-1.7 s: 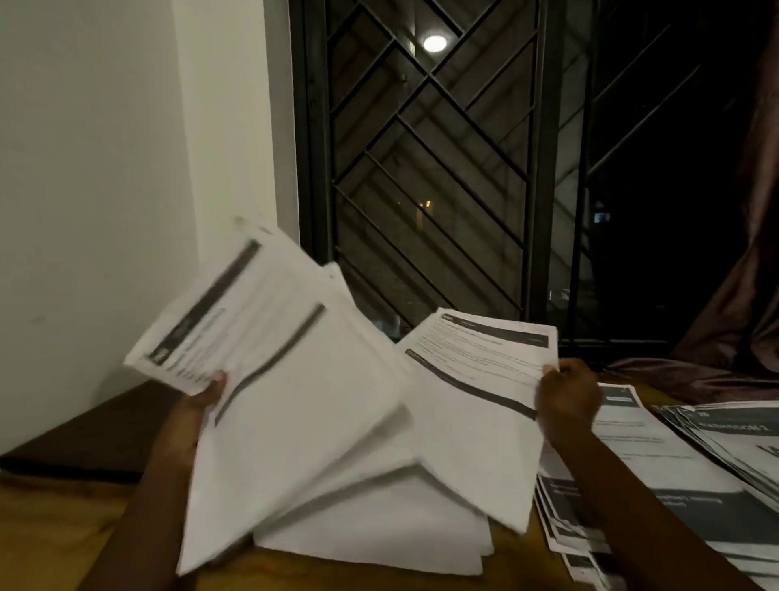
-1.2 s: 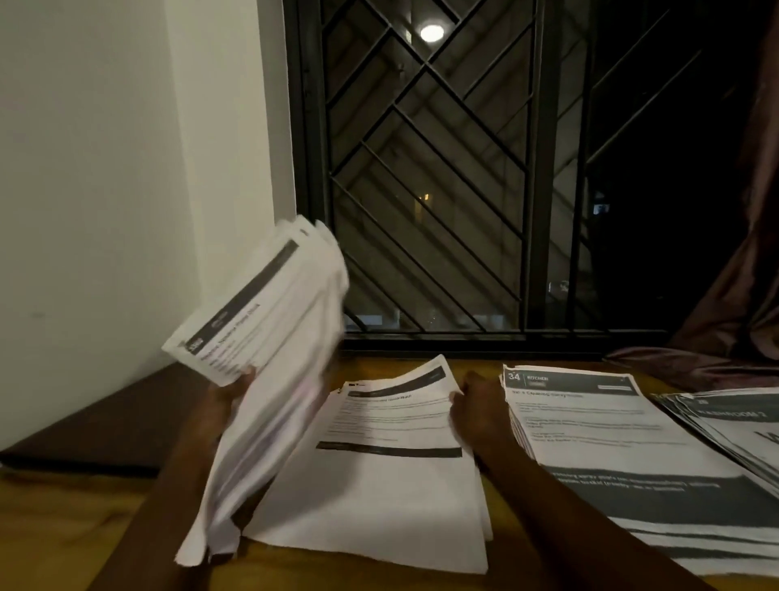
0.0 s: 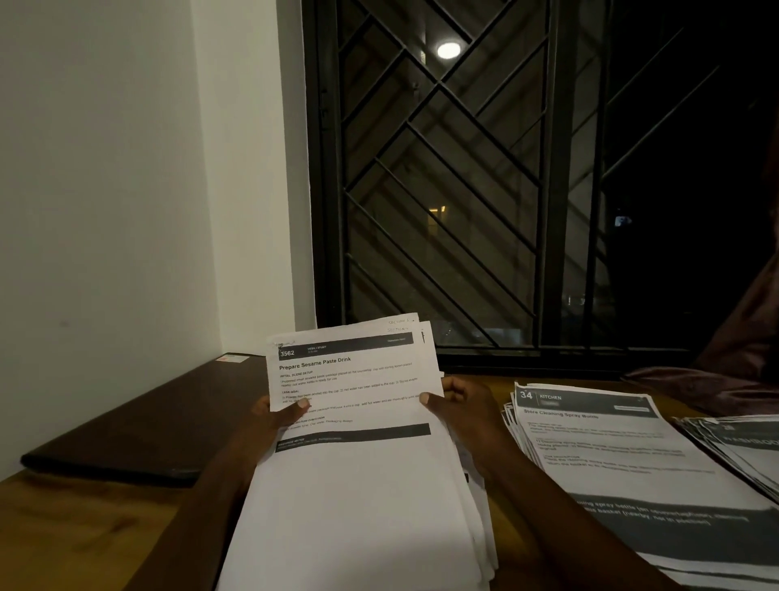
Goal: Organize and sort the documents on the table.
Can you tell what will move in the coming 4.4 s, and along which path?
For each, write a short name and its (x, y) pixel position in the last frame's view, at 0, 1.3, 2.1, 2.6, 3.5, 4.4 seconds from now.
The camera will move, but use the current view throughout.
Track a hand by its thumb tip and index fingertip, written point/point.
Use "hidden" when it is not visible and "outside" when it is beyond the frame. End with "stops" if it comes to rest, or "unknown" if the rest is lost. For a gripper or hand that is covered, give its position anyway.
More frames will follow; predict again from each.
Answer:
stack of white sheets with thin black bands: (355, 451) (284, 393) (354, 457) (354, 457) (331, 442) (339, 453)
left hand: (324, 414)/(316, 391) (252, 378)/(253, 380) (300, 407)/(306, 396) (300, 404)/(309, 398) (264, 396)/(269, 381) (284, 402)/(291, 391)
right hand: (420, 395)/(425, 388) (459, 437)/(466, 423) (427, 385)/(439, 368) (424, 389)/(425, 391) (467, 399)/(455, 380) (412, 392)/(397, 395)

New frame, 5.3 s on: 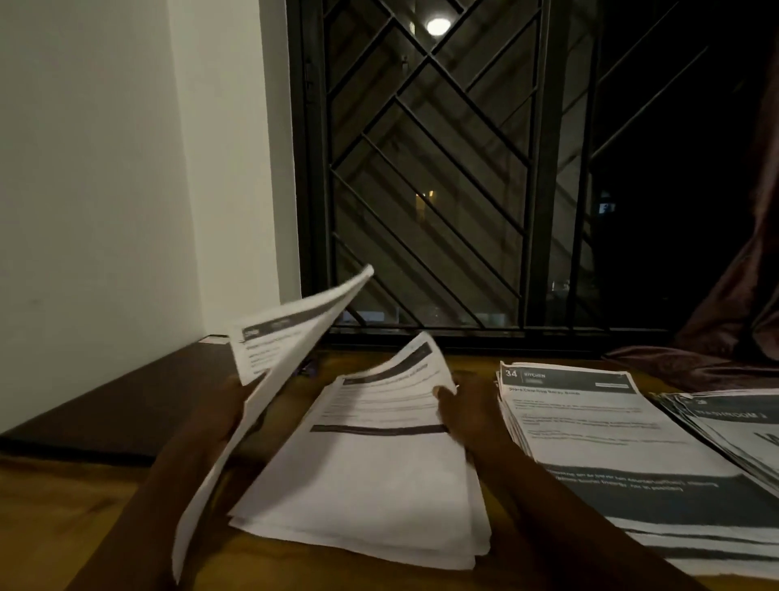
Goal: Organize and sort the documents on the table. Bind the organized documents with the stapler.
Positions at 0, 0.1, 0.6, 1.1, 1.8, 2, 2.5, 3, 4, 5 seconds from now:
stack of white sheets with thin black bands: (268, 378) (295, 421) (372, 459) (371, 461) (375, 352) (377, 264) (379, 327) (374, 329) (344, 470) (362, 470)
left hand: (276, 362)/(275, 367) (293, 384)/(294, 381) (331, 394)/(329, 389) (326, 407)/(320, 396) (319, 272)/(333, 281) (333, 206)/(350, 212) (328, 244)/(327, 231) (327, 279)/(321, 266) (298, 390)/(291, 369) (390, 379)/(385, 396)
right hand: (440, 386)/(439, 384) (430, 406)/(431, 398) (437, 397)/(455, 380) (433, 417)/(449, 396) (438, 325)/(432, 318) (433, 287)/(423, 270) (433, 264)/(436, 256) (428, 268)/(433, 257) (405, 369)/(393, 365) (415, 340)/(407, 343)

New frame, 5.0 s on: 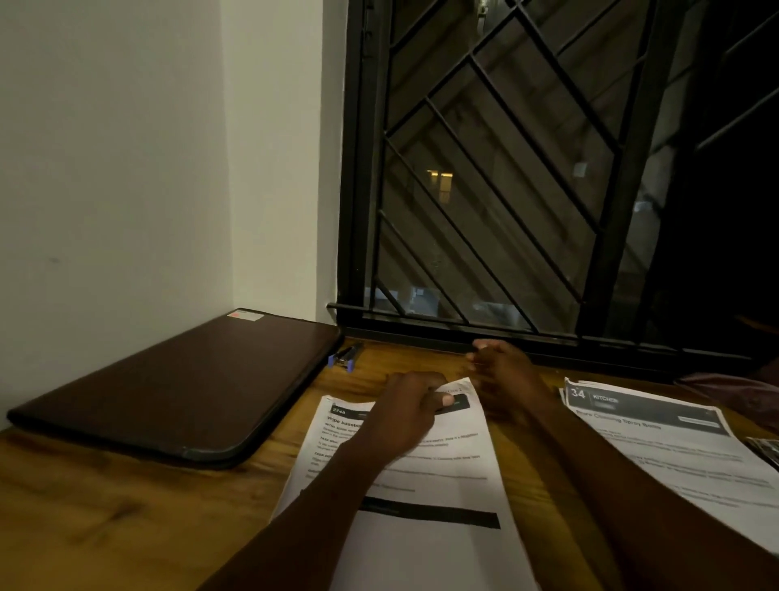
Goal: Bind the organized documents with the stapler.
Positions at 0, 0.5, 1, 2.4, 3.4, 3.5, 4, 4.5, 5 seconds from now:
stack of white sheets with thin black bands: (414, 494) (396, 465) (401, 488) (429, 502) (429, 508) (424, 506) stops
small blue stapler: (346, 356) (370, 354) (397, 351) (466, 399) (462, 407) (458, 403) (456, 401) (456, 409) (503, 436)
left hand: (448, 389)/(445, 411) (412, 356)/(420, 356) (418, 369)/(424, 367) (446, 373)/(443, 364) (467, 391)/(461, 367) (462, 417)/(454, 379) (451, 403)/(450, 388) (454, 410)/(453, 397) (452, 402)/(446, 376)

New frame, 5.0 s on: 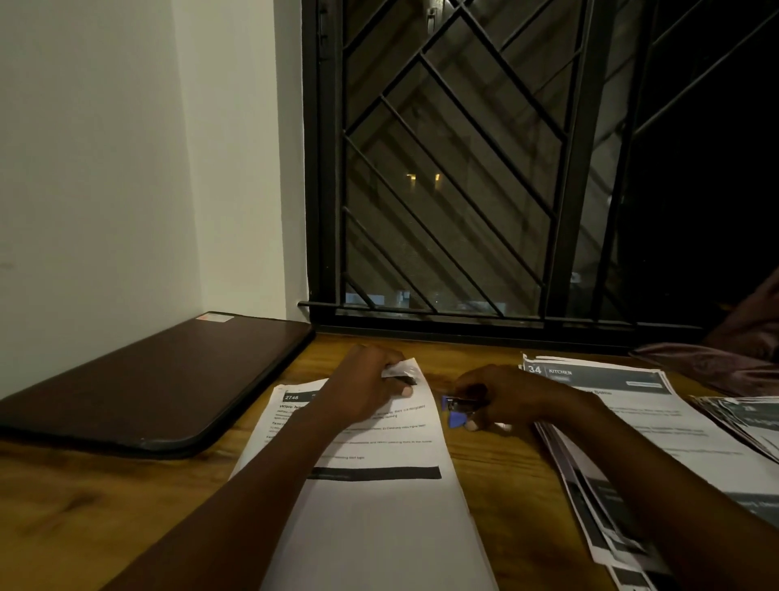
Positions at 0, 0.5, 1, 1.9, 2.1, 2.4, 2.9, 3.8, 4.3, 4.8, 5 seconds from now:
stack of white sheets with thin black bands: (371, 472) (381, 408) (325, 430) (373, 441) stops
stack of sheets headed 34 Kitchen: (657, 448) (657, 448) (657, 448) (657, 448) (657, 448) (655, 465) (646, 460) (740, 213) (734, 308) (685, 338) (667, 333)
left hand: (411, 381)/(407, 358) (369, 315)/(359, 276) (349, 421)/(346, 388) (545, 389)/(521, 361) (555, 380)/(543, 371) (565, 375)/(560, 376) (576, 409)/(570, 404) (652, 187)/(652, 159) (625, 177)/(627, 154) (599, 253)/(586, 244) (572, 286)/(563, 275)
right hand: (464, 427)/(447, 395) (448, 357)/(442, 366) (399, 395)/(408, 392) (652, 379)/(633, 370) (697, 411)/(689, 405) (692, 436)/(681, 426) (695, 432)/(677, 420) (768, 224)/outside outside (730, 236)/(735, 218) (719, 261)/(727, 249)

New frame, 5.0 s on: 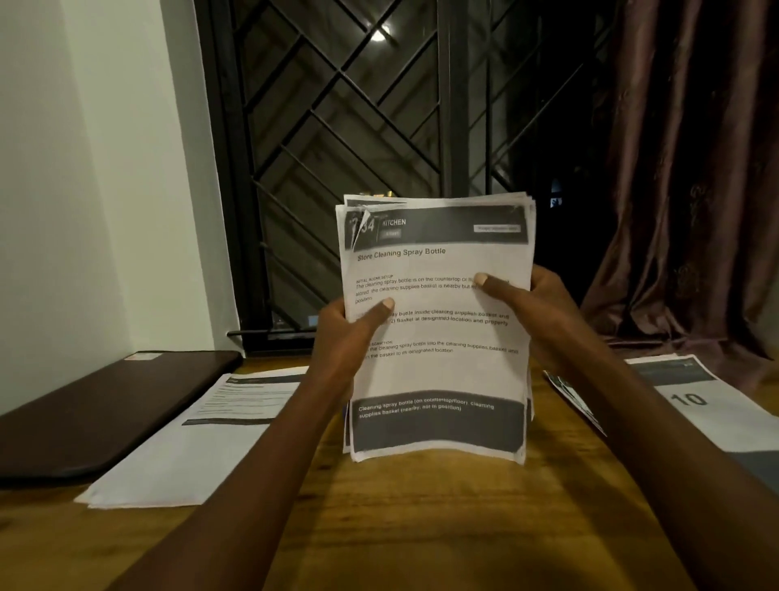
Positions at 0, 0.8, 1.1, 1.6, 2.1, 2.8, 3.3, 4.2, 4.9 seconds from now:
stack of sheets headed 34 Kitchen: (438, 327) (444, 325) (442, 325) (441, 322) (432, 407) (423, 454) (423, 460) (426, 448) (420, 450)
left hand: (391, 299)/(384, 292) (407, 363)/(399, 354) (408, 373)/(395, 365) (408, 404)/(408, 385) (368, 397)/(376, 387) (362, 371)/(370, 374) (366, 371)/(366, 373) (357, 384)/(362, 380) (358, 384)/(362, 381)
right hand: (476, 272)/(482, 264) (465, 312)/(474, 301) (458, 326)/(469, 313) (468, 319)/(474, 310) (459, 372)/(457, 372) (464, 369)/(463, 367) (460, 376)/(457, 372) (467, 365)/(475, 358) (467, 367)/(474, 364)

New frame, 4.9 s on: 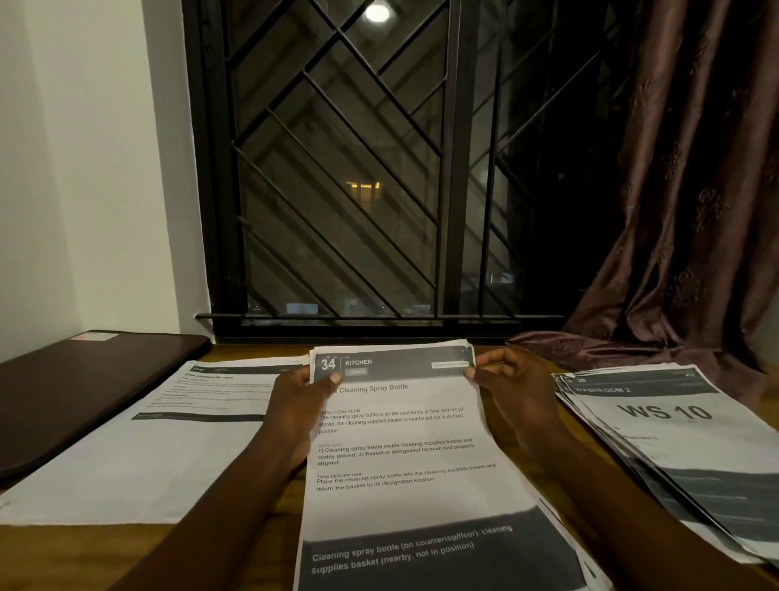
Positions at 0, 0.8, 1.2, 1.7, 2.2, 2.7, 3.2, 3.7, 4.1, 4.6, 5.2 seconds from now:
right hand: (465, 367)/(474, 364) (439, 404)/(443, 411) (476, 365)/(484, 351) (482, 365)/(478, 360) (458, 368)/(461, 361) (397, 416)/(409, 428) (449, 373)/(482, 339) (463, 358)/(473, 347) (463, 358)/(467, 360) (430, 384)/(470, 337) (455, 353)/(462, 348)

